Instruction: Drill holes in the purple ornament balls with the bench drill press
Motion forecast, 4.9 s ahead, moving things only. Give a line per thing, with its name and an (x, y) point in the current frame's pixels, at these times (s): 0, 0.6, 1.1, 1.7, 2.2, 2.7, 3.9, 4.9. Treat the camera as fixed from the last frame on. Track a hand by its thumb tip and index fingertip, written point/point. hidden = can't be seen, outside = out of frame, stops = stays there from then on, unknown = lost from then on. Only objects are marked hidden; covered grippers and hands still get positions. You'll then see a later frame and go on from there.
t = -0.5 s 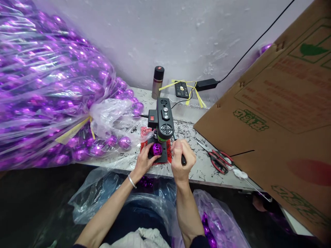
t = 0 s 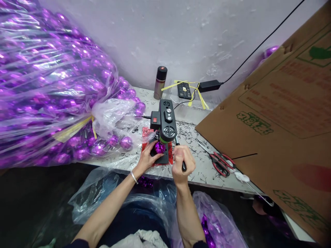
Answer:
shiny purple ornament ball: (160, 147) (160, 148) (160, 146) (150, 172) hidden hidden hidden hidden
shiny purple ornament ball: hidden hidden hidden hidden hidden (133, 114) (157, 147) (160, 147)
black-handled drill press lever: (184, 165) (177, 168) (176, 165) (183, 165) (180, 166) (179, 166) (184, 163) (178, 168)
left hand: (162, 153)/(158, 141) (161, 153)/(158, 142) (162, 153)/(158, 141) (150, 180)/(150, 166) (135, 121)/(135, 120) (137, 116)/(135, 115) (161, 152)/(156, 141) (162, 152)/(158, 141)
right hand: (178, 151)/(171, 159) (177, 159)/(169, 165) (174, 159)/(168, 164) (180, 149)/(173, 161) (177, 154)/(171, 163) (176, 154)/(170, 163) (179, 147)/(173, 158) (175, 158)/(168, 164)

